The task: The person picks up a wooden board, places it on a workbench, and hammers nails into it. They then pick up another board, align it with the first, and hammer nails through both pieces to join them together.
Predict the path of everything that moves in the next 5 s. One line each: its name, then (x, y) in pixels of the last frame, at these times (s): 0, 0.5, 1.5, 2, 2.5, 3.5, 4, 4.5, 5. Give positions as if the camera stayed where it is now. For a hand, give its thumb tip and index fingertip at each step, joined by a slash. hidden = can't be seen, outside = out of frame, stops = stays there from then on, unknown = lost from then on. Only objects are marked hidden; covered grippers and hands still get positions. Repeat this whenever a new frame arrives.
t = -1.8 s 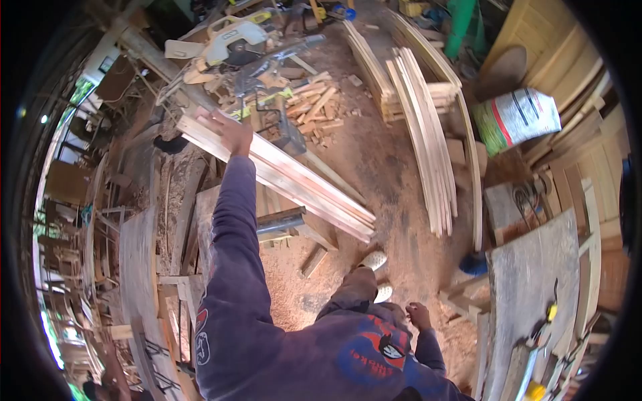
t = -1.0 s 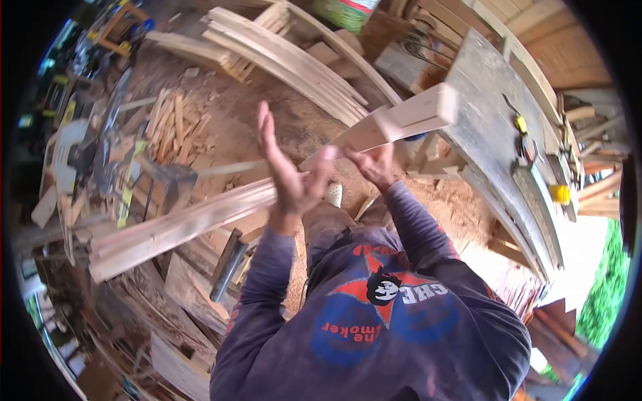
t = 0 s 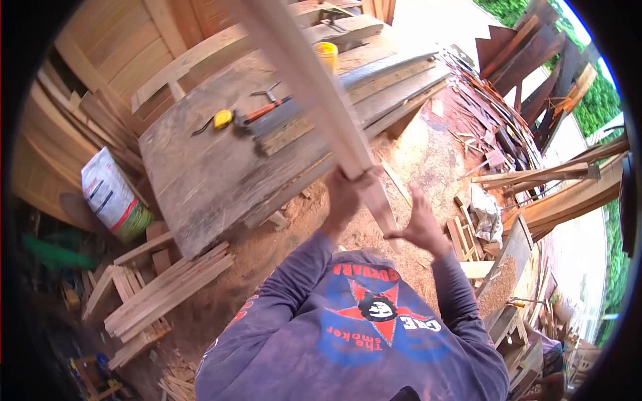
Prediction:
pale wooden board: (326, 105) (364, 150) (336, 122) (358, 112) (366, 97) (350, 112) (358, 117) (354, 103) (351, 81)
pale wooden board: (316, 112) (359, 166) (342, 135) (363, 121) (361, 99) (346, 111) (349, 114) (353, 116) (356, 118)
left hand: (378, 166)/(371, 157) (216, 133)/(231, 128) (274, 145)/(275, 150) (299, 135)/(305, 146) (306, 150)/(294, 125) (278, 163)/(271, 142) (316, 151)/(307, 134) (309, 131)/(301, 115) (301, 109)/(295, 92)
right hand: (385, 235)/(412, 180) (421, 169)/(416, 151) (403, 97)/(390, 89) (412, 85)/(399, 81) (406, 81)/(399, 72) (389, 97)/(378, 86) (409, 90)/(397, 83) (410, 79)/(397, 73) (412, 63)/(399, 54)

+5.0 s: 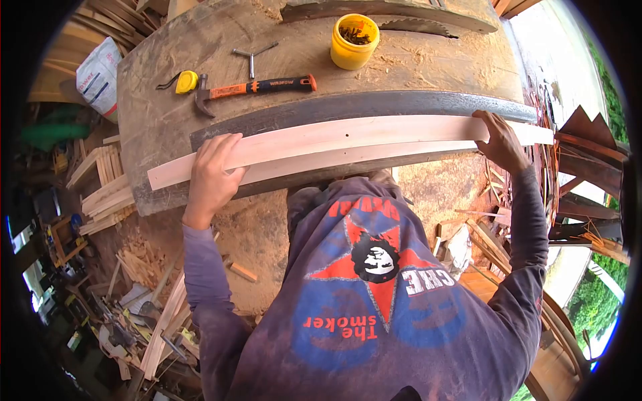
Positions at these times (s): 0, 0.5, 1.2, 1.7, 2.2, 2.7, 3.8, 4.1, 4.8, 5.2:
pale wooden board: (348, 133) (353, 151) (351, 167) (354, 178) (351, 158) (356, 167) (357, 151) (351, 151) (378, 145) (378, 145)
metal nail: hidden hidden hidden hidden hidden hidden hidden hidden (397, 174) (371, 165)
left hand: (240, 162)/(239, 133) (254, 182)/(252, 150) (269, 185)/(264, 169) (291, 183)/(284, 184) (269, 186)/(270, 160) (267, 187)/(269, 158) (266, 182)/(263, 157) (268, 177)/(263, 154) (397, 191)/(397, 183) (383, 167)/(387, 180)
right hand: (481, 136)/(476, 111) (480, 148)/(472, 124) (468, 159)/(460, 150) (454, 155)/(475, 157) (446, 145)/(464, 149) (440, 151)/(456, 142) (347, 27)/(351, 30) (354, 23)/(358, 26) (406, 174)/(407, 168) (390, 188)/(389, 168)

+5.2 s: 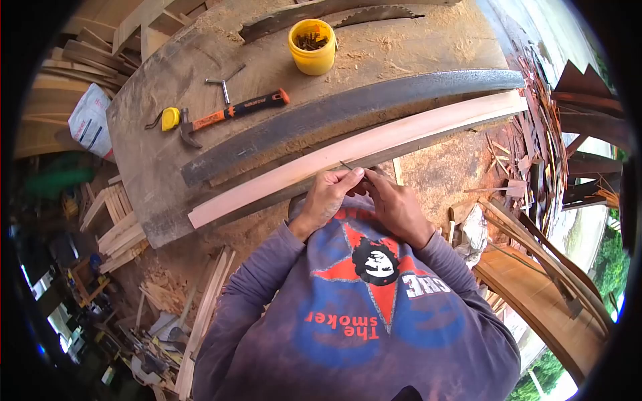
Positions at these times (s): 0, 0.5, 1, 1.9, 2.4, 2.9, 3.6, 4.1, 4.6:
pale wooden board: (351, 148) (327, 158) (321, 161) (323, 160) (319, 157) (336, 147) (330, 154) stops
orange and black claw hammer: (230, 111) (230, 111) (230, 111) (230, 111) (230, 111) (229, 114) (347, 202) (354, 224) (354, 222)
metal nail: (348, 167) (319, 160) (315, 159) (312, 160) (318, 156) hidden hidden hidden hidden
left hand: (359, 168)/(369, 179) (296, 180)/(288, 154) (296, 184)/(291, 160) (296, 183)/(293, 164) (322, 164)/(324, 145) (309, 176)/(319, 150) (325, 164)/(329, 155) stops
right hand: (372, 186)/(367, 167) (333, 162)/(342, 169) (330, 161)/(342, 168) (320, 162)/(330, 164) (315, 159)/(332, 150) (214, 124)/(211, 110) (335, 206)/(343, 204) (335, 219)/(339, 202) (338, 212)/(344, 199)

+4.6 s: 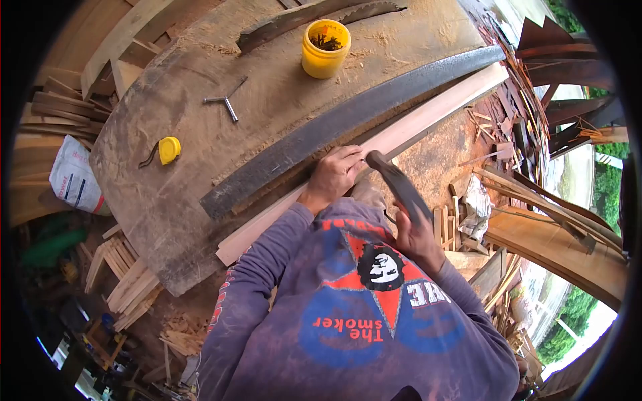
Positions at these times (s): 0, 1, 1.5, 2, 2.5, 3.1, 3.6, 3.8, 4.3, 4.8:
pale wooden board: (363, 152) (363, 155) (359, 157) (359, 161) (357, 163) (365, 166) (365, 165) (365, 164) (364, 165) (370, 172)
orange and black claw hammer: (409, 213) (426, 225) (426, 236) (429, 221) (413, 229) (404, 205) (418, 223) (403, 201) (412, 204) (429, 183)
metal nail: hidden (368, 155) (369, 164) (367, 166) (367, 166) (367, 166) (367, 166) (367, 166) (367, 166) (372, 177)
left hand: (362, 160)/(362, 151) (351, 190)/(346, 171) (349, 185)/(344, 160) (347, 184)/(344, 157) (344, 182)/(342, 158) (347, 184)/(345, 160) (345, 184)/(344, 164) (343, 178)/(344, 159) (343, 183)/(343, 156) (347, 194)/(333, 174)
right hand: (398, 206)/(396, 193) (428, 221)/(418, 221) (426, 232)/(418, 230) (434, 224)/(423, 221) (411, 222)/(404, 207) (405, 210)/(399, 196) (412, 221)/(407, 202) (401, 204)/(397, 203) (412, 201)/(400, 212) (431, 157)/(423, 158)

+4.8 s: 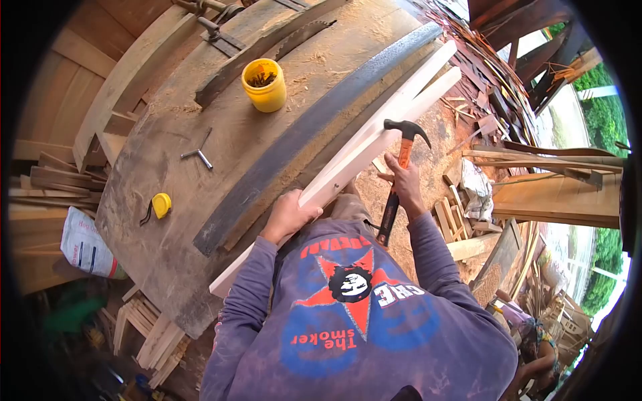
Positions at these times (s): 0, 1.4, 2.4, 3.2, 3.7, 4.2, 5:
pale wooden board: (336, 182) (304, 152) (307, 129) (306, 126) (303, 126) (303, 123) (297, 123)
pale wooden board: (333, 170) (315, 168) hidden hidden hidden hidden hidden
orange and black claw hammer: (399, 175) (387, 135) (380, 108) (381, 135) (377, 157) (403, 146) (479, 80)
metal nail: (336, 185) (298, 148) (307, 128) (307, 118) stops
left hand: (319, 208)/(304, 194) (276, 207)/(271, 178) (268, 188)/(251, 167) (267, 186)/(249, 169) (268, 177)/(249, 158) (295, 150)/(273, 137) (298, 147)/(278, 135)
right hand: (389, 150)/(386, 154) (395, 92)/(387, 85) (371, 76)/(368, 84) (362, 139)/(373, 131) (361, 149)/(357, 143) (394, 134)/(386, 126) (477, 39)/(468, 40)

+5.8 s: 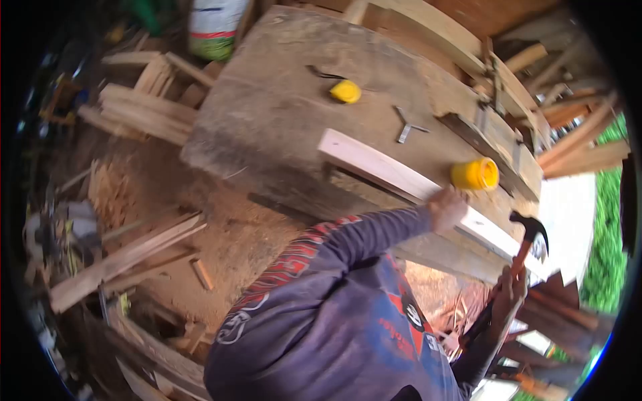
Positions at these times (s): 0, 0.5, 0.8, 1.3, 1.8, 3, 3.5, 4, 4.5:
pale wooden board: (466, 217) (473, 221) (479, 223) (481, 226) stops
orange and black claw hammer: (514, 276) (530, 291) (525, 270) (539, 274) (581, 314) (555, 343) (485, 289) (493, 290) (549, 365)
right hand: (509, 264)/(510, 257) (517, 286)/(528, 268) (514, 266)/(516, 260) (526, 271)/(527, 268) (571, 306)/(567, 296) (565, 340)/(561, 332) (488, 281)/(482, 282) (499, 298)/(495, 297) (553, 352)/(547, 339)

